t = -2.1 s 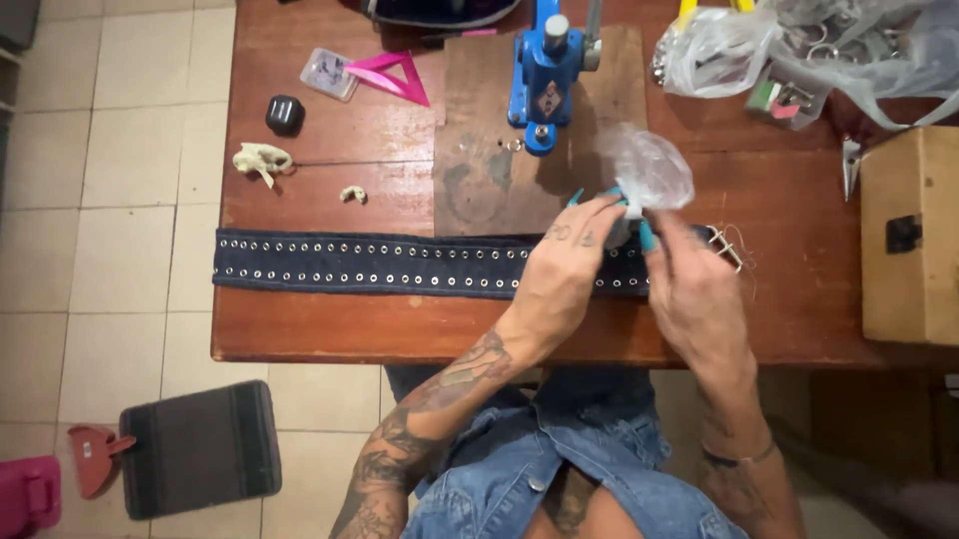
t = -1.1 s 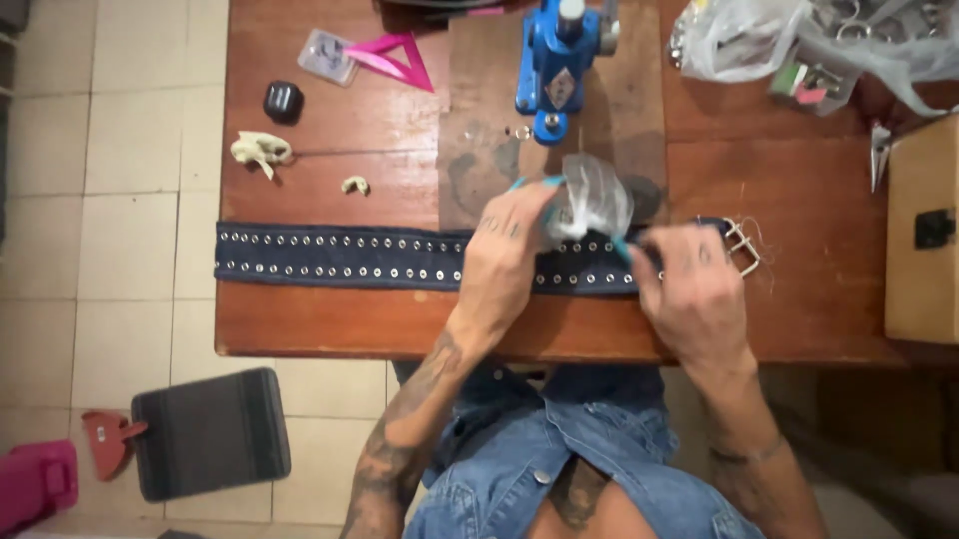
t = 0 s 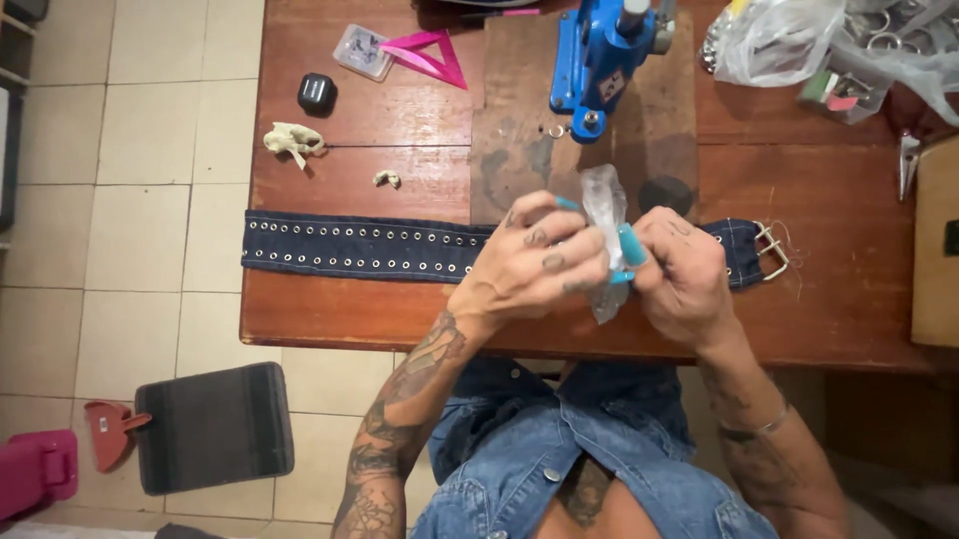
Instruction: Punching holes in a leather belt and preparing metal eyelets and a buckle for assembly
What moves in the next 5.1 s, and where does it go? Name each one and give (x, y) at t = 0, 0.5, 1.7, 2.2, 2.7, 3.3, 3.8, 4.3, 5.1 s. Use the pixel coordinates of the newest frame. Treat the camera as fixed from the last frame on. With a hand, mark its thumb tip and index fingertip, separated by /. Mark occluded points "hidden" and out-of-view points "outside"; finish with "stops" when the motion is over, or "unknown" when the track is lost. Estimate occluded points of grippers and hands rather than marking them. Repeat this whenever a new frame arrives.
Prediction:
small clear plastic bag of eyelets: (604, 243) (620, 217) (604, 265) (683, 261) (902, 139) (902, 127) (884, 116) (870, 113) (824, 156)
left hand: (602, 279)/(604, 265) (591, 262)/(580, 243) (586, 298)/(588, 278) (652, 240)/(650, 233) (899, 87)/(877, 101) (932, 112)/(880, 129) (845, 64)/(836, 66) (833, 117)/(823, 95) (784, 150)/(785, 128)
right hand: (625, 245)/(629, 267) (629, 230)/(634, 263) (636, 265)/(640, 303) (729, 240)/(719, 275) outside (943, 98)/(896, 122) outside/(926, 83) (922, 100)/(948, 93) (877, 137)/(893, 121)

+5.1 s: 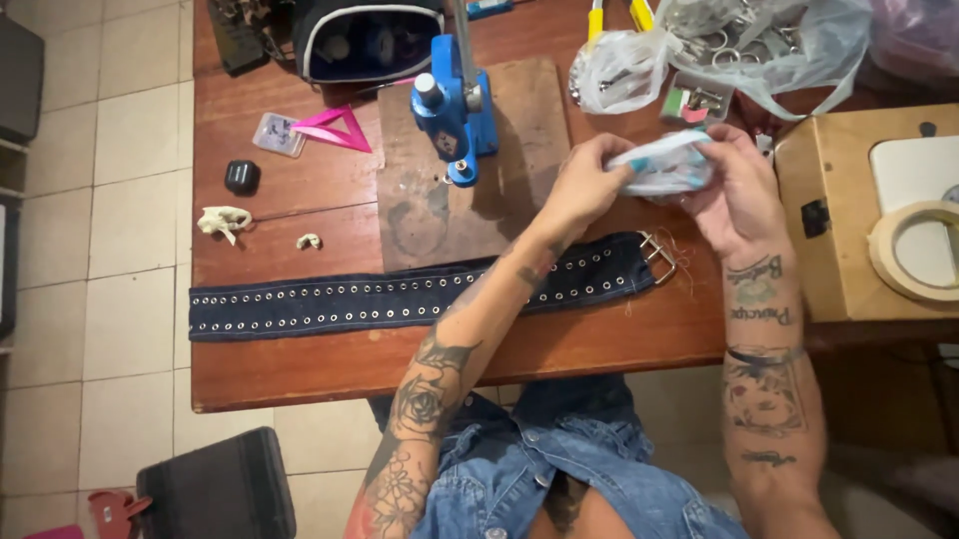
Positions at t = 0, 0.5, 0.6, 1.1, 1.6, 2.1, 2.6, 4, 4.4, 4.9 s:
small clear plastic bag of eyelets: (662, 166) (665, 176) (667, 172) (656, 158) (644, 167) (639, 165) (650, 157) stops
dark denim belt with eyelets and buckle: (430, 293) (430, 293) (430, 293) (430, 293) (430, 293) (430, 293) (428, 298) (414, 330) stops
left hand: (632, 166)/(632, 145) (639, 156)/(629, 141) (645, 169)/(632, 147) (635, 162)/(628, 148) (620, 167)/(614, 150) (528, 272)/(522, 258) (510, 309)/(511, 301) (535, 252)/(547, 268) (557, 288)/(556, 260) (550, 289)/(557, 272)
right hand: (692, 145)/(705, 128) (684, 171)/(699, 141) (696, 160)/(713, 132) (661, 201)/(665, 161) (653, 183)/(663, 147) (636, 181)/(645, 154) (648, 169)/(651, 155) (613, 277)/(624, 268) (616, 274)/(623, 267) (590, 283)/(603, 262)

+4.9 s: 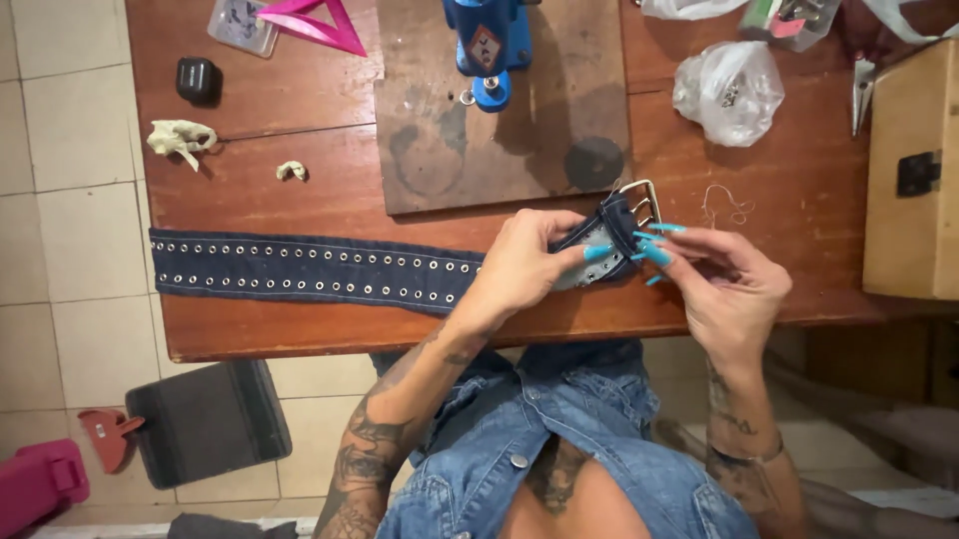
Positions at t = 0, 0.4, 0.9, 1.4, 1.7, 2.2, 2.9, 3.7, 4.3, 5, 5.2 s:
dark denim belt with eyelets and buckle: (414, 277) (412, 276) (411, 293) (396, 297) (397, 299) (400, 300) (407, 300) (397, 297) (394, 290) (376, 300) (376, 302)
left hand: (599, 254)/(606, 231) (591, 249)/(594, 244) (600, 239)/(607, 259) (599, 243)/(613, 258) (601, 242)/(618, 256) (597, 245)/(602, 271) (608, 245)/(606, 253) (570, 245)/(574, 255) (547, 244)/(562, 250) (544, 244)/(560, 239) (543, 246)/(560, 233)
right hand: (648, 248)/(669, 224) (657, 235)/(661, 235) (635, 228)/(644, 228) (629, 230)/(638, 230) (628, 234)/(635, 234) (618, 249)/(623, 243) (610, 273)/(607, 257) (575, 260)/(597, 238) (588, 245)/(586, 237) (573, 241)/(581, 259) (569, 241)/(578, 257)

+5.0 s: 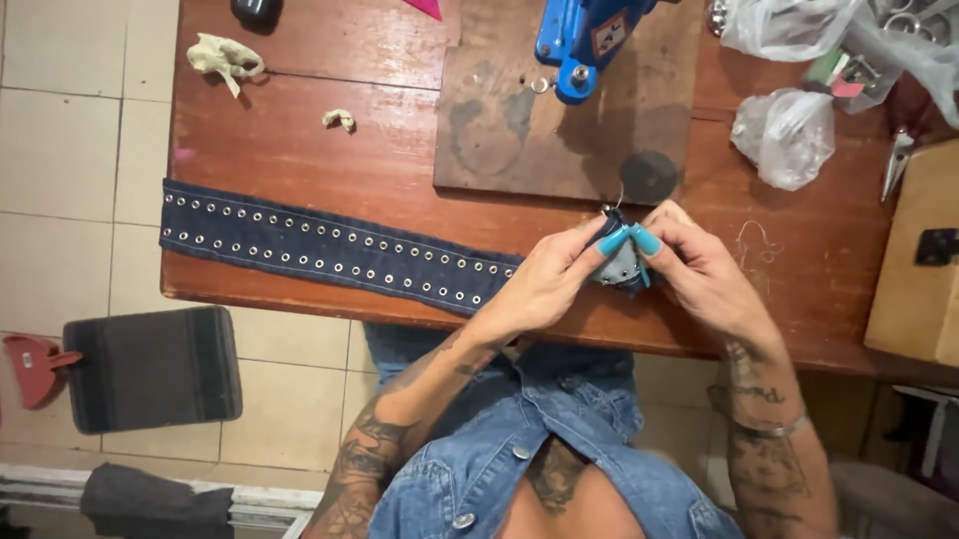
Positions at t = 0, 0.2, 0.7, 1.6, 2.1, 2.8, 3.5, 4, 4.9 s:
dark denim belt with eyelets and buckle: (414, 269) (412, 272) (413, 271) (413, 274) (415, 278) (403, 272) (393, 276) (397, 269) (389, 271)
left hand: (614, 243)/(622, 241) (610, 245)/(623, 235) (604, 247)/(618, 234) (600, 250)/(617, 233) (599, 234)/(598, 256) (595, 249)/(604, 269) (577, 254)/(584, 277) (572, 248)/(578, 287) (565, 251)/(591, 264)
right hand: (640, 245)/(639, 265) (635, 245)/(635, 262) (627, 249)/(627, 260) (617, 257)/(623, 250) (647, 242)/(639, 253) (631, 234)/(635, 254) (603, 242)/(614, 253) (596, 244)/(604, 252) (593, 246)/(594, 240)

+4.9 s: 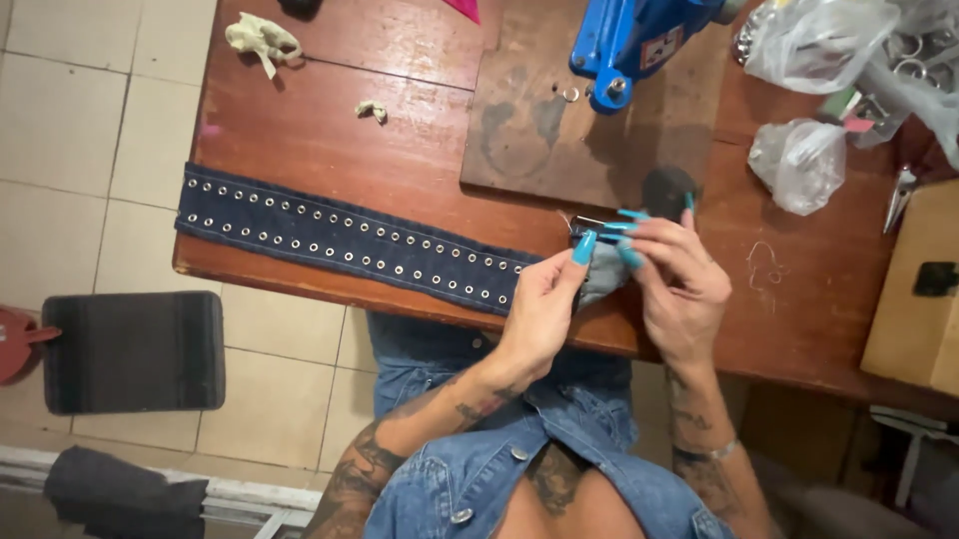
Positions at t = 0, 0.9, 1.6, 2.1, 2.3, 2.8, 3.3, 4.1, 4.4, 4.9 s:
dark denim belt with eyelets and buckle: (421, 259) (401, 261) (404, 261) (410, 269) (414, 270) (421, 271) (421, 265) (411, 286) (425, 291) (494, 267)
left hand: (596, 253)/(620, 268) (590, 255)/(587, 300) (592, 253)/(585, 297) (588, 258)/(582, 300) (586, 259)/(592, 297) (595, 260)/(596, 282) (602, 257)/(596, 262) (606, 318)/(590, 324) (582, 311)/(587, 298) (636, 331)/(648, 289)
right hand: (623, 251)/(625, 245) (624, 245)/(624, 246) (625, 243)/(628, 246) (609, 255)/(618, 254) (604, 263)/(609, 263) (601, 286)/(600, 278) (618, 299)/(602, 269) (643, 304)/(579, 201) (635, 311)/(634, 291) (750, 317)/(693, 246)

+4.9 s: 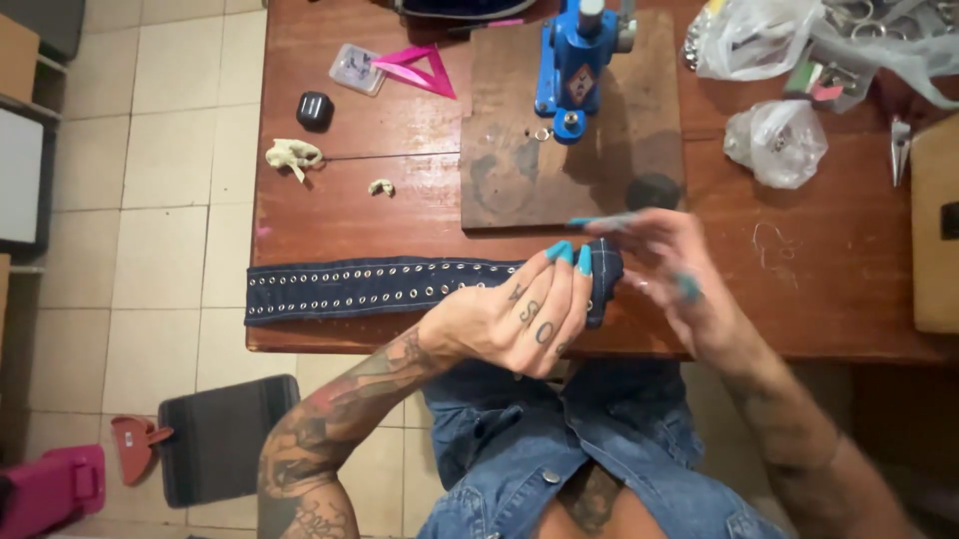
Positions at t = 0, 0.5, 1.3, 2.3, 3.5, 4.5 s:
dark denim belt with eyelets and buckle: (450, 281) (448, 285) (442, 277) (421, 274) (429, 245) (409, 251)
left hand: (577, 309)/(584, 273) (580, 318)/(577, 281) (564, 317)/(567, 275) (546, 324)/(559, 287) (548, 247)/(540, 247) (538, 239)/(526, 232)
right hand: (674, 276)/(631, 229) (585, 277)/(591, 291) (591, 251)/(586, 265) (587, 288)/(591, 262) (598, 240)/(600, 243) (600, 224)/(580, 212)

